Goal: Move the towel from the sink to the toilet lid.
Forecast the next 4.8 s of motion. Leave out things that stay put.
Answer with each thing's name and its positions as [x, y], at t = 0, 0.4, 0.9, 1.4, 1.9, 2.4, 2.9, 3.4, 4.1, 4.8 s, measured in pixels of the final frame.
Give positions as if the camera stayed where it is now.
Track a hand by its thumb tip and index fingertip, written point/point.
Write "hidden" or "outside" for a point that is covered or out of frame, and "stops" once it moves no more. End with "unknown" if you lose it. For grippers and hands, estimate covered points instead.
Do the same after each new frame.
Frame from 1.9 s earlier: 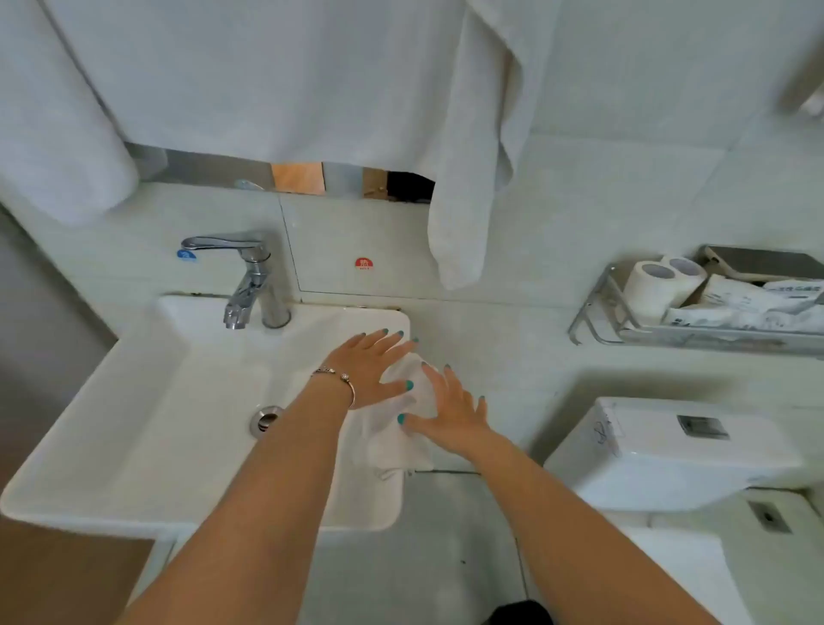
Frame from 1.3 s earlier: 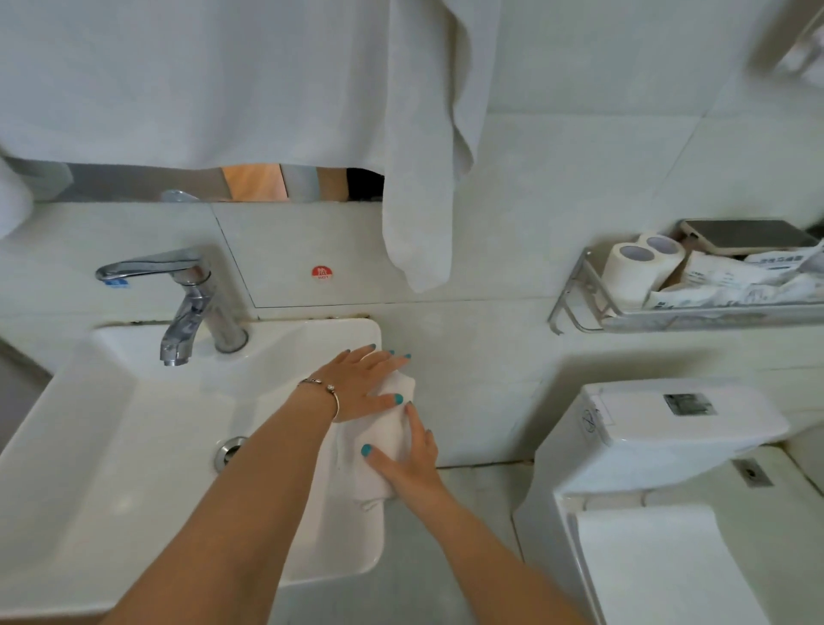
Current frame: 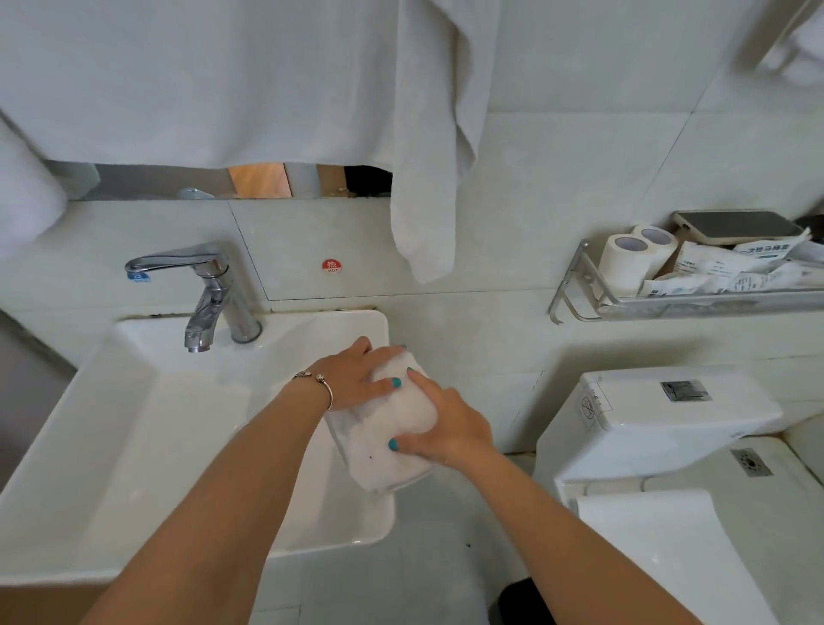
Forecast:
white folded towel: [386, 423] [460, 421] [581, 453] [648, 464] [648, 523] outside outside outside outside outside
left hand: [399, 378]/[403, 345] [461, 390]/[474, 351] [584, 423]/[596, 375] [667, 440]/[682, 394] [678, 512]/[717, 465] outside/[761, 590] outside outside outside outside
right hand: [389, 440]/[409, 368] [467, 441]/[478, 361] [592, 473]/[604, 387] [651, 481]/[684, 405] [640, 535]/[713, 482] outside/[762, 609] outside outside outside outside

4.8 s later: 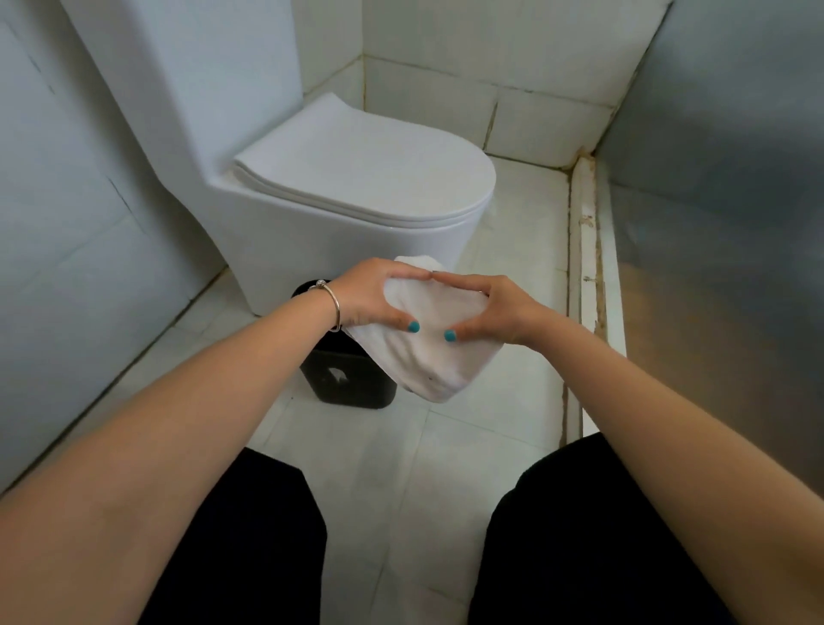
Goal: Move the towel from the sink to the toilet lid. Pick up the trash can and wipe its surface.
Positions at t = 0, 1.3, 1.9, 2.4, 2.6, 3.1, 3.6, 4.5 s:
white folded towel: [427, 330] [426, 343] [398, 302] [426, 292] [419, 316] [483, 384] [474, 394] [495, 406]
black trash can: [342, 361] [342, 361] [342, 361] [342, 361] [342, 361] [342, 361] [342, 338] [334, 377]
left hand: [416, 326]/[429, 274] [413, 355]/[440, 267] [414, 321]/[431, 232] [403, 194]/[461, 223] [390, 197]/[414, 211] [410, 317]/[399, 292] [433, 342]/[418, 297] [387, 397]/[386, 326]
right hand: [445, 334]/[433, 277] [443, 375]/[472, 261] [387, 350]/[460, 245] [383, 313]/[436, 237] [439, 291]/[453, 256] [495, 355]/[488, 358] [485, 368]/[482, 366] [514, 374]/[509, 374]

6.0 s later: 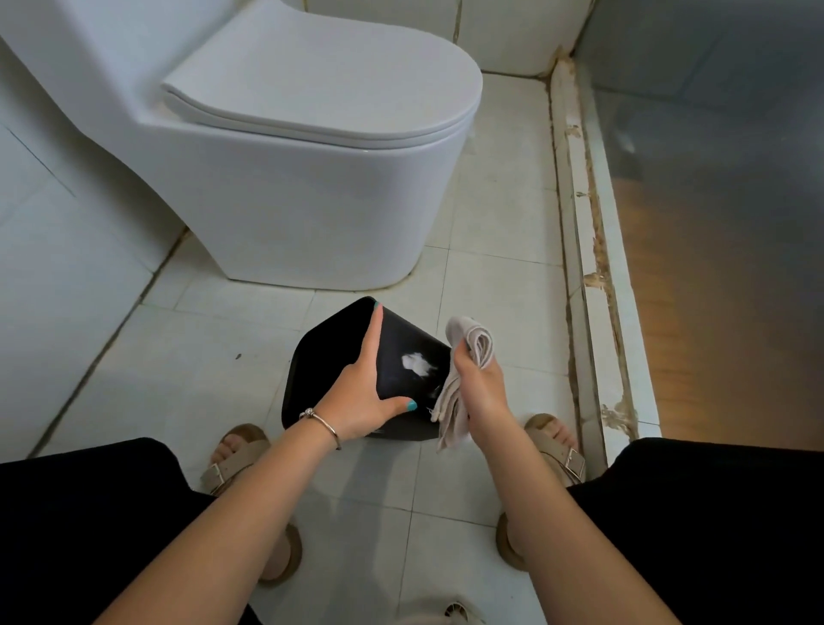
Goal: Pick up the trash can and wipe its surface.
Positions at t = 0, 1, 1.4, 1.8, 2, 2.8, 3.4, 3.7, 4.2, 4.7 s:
white folded towel: [461, 374] [433, 360] [468, 382] [454, 371] [435, 369] [454, 373] [438, 384] [438, 387] [425, 379] [423, 371]
black trash can: [371, 371] [373, 363] [382, 361] [381, 361] [381, 361] [381, 360] [375, 357] [379, 357] [375, 358] [370, 347]
left hand: [413, 399]/[374, 301] [409, 396]/[373, 303] [416, 396]/[382, 302] [417, 390]/[380, 298] [415, 389]/[374, 300] [398, 393]/[365, 297] [392, 391]/[365, 298] [391, 395]/[369, 300] [399, 396]/[362, 304] [375, 385]/[362, 293]
right hand: [454, 341]/[462, 334] [418, 349]/[428, 317] [452, 357]/[456, 353] [436, 358]/[446, 332] [417, 365]/[426, 328] [418, 363]/[429, 330] [434, 352]/[462, 327] [426, 361]/[439, 331] [395, 368]/[399, 333] [395, 354]/[402, 328]

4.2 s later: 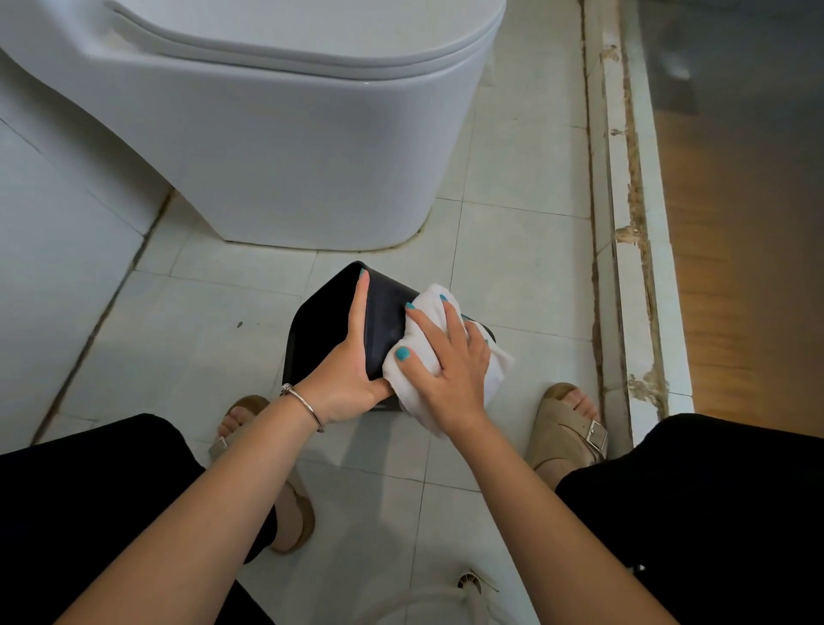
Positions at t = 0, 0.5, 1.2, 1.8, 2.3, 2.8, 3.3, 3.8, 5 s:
white folded towel: [438, 358] [436, 351] [439, 341] [462, 344] [444, 339] [406, 322] [420, 322] [464, 346] [456, 342]
left hand: [409, 377]/[364, 275] [381, 365]/[362, 262] [382, 356]/[364, 262] [373, 364]/[370, 267] [378, 361]/[355, 268] [383, 366]/[364, 271] [382, 366]/[363, 270] [397, 364]/[384, 264] [394, 354]/[371, 258]
right hand: [403, 347]/[407, 306] [403, 333]/[411, 301] [420, 394]/[407, 320] [486, 303]/[482, 294] [429, 340]/[453, 294] [390, 331]/[412, 277] [401, 333]/[432, 278] [462, 334]/[475, 294] [450, 342]/[460, 296]

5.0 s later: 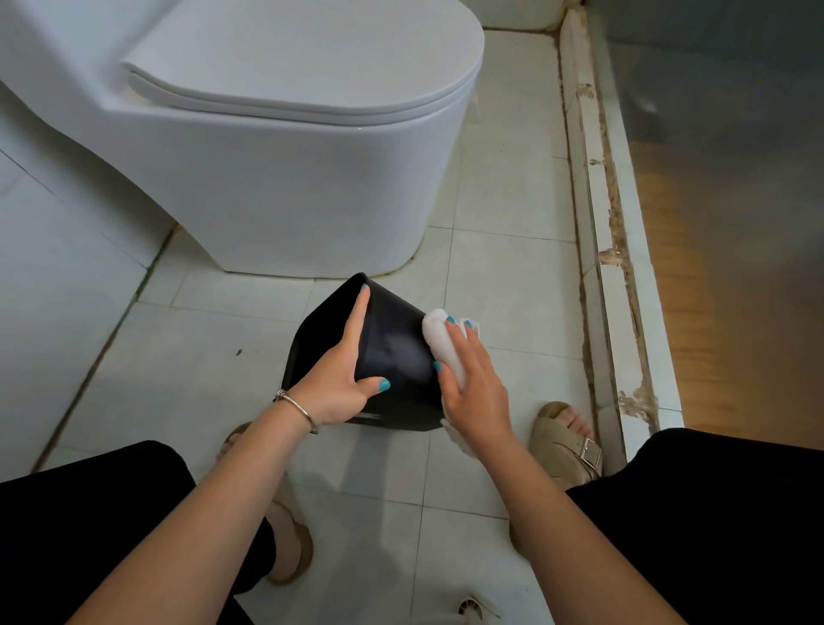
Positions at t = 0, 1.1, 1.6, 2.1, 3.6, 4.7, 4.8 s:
white folded towel: [448, 363] [476, 379] [411, 349] [406, 345] [455, 369] [434, 332] [433, 333]
black trash can: [379, 354] [383, 356] [378, 359] [376, 356] [388, 357] [398, 347] [397, 347]
left hand: [388, 376]/[365, 286] [391, 371]/[358, 281] [380, 379]/[347, 289] [388, 385]/[365, 291] [393, 382]/[367, 299] [416, 375]/[405, 285] [415, 375]/[406, 283]
right hand: [442, 363]/[450, 319] [467, 383]/[477, 341] [401, 364]/[401, 314] [390, 354]/[403, 304] [452, 340]/[458, 309] [416, 309]/[447, 280] [417, 312]/[447, 289]

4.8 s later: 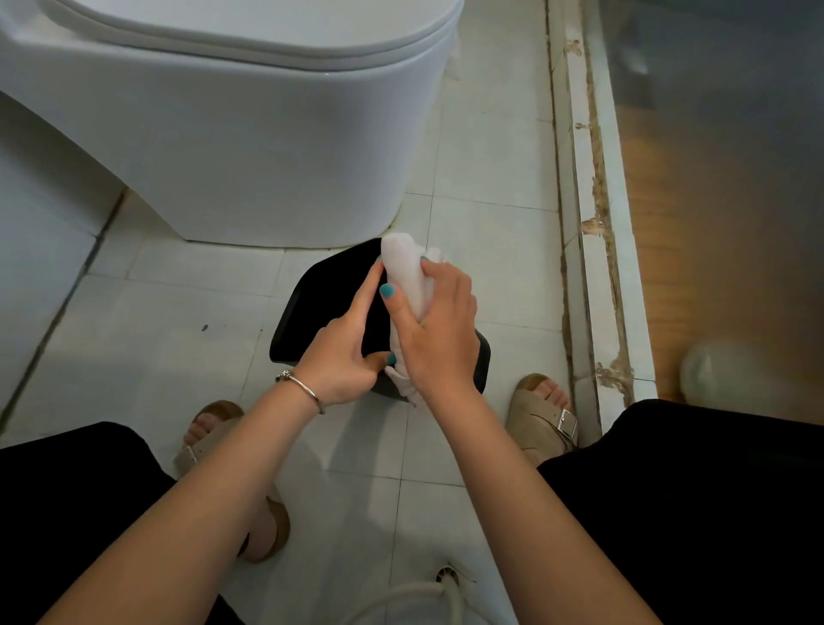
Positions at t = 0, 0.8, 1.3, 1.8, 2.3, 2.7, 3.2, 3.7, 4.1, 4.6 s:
white folded towel: [409, 307] [429, 314] [452, 326] [394, 287] [448, 316] [469, 325] [386, 274] [442, 306] [452, 314] [376, 278]
black trash can: [371, 322] [366, 323] [370, 324] [368, 326] [368, 328] [371, 329] [368, 332] [371, 332] [370, 332] [359, 336]
left hand: [391, 351]/[380, 252] [370, 357]/[348, 265] [383, 355]/[363, 261] [389, 357]/[367, 257] [373, 356]/[347, 264] [375, 359]/[351, 267] [390, 365]/[361, 268] [378, 367]/[351, 272] [373, 366]/[347, 273] [372, 369]/[344, 279]
right hand: [392, 285]/[425, 260] [421, 314]/[436, 264] [453, 315]/[468, 274] [388, 289]/[398, 229] [451, 304]/[460, 263] [473, 309]/[485, 276] [385, 264]/[390, 211] [443, 289]/[451, 253] [451, 295]/[459, 263] [373, 277]/[376, 224]

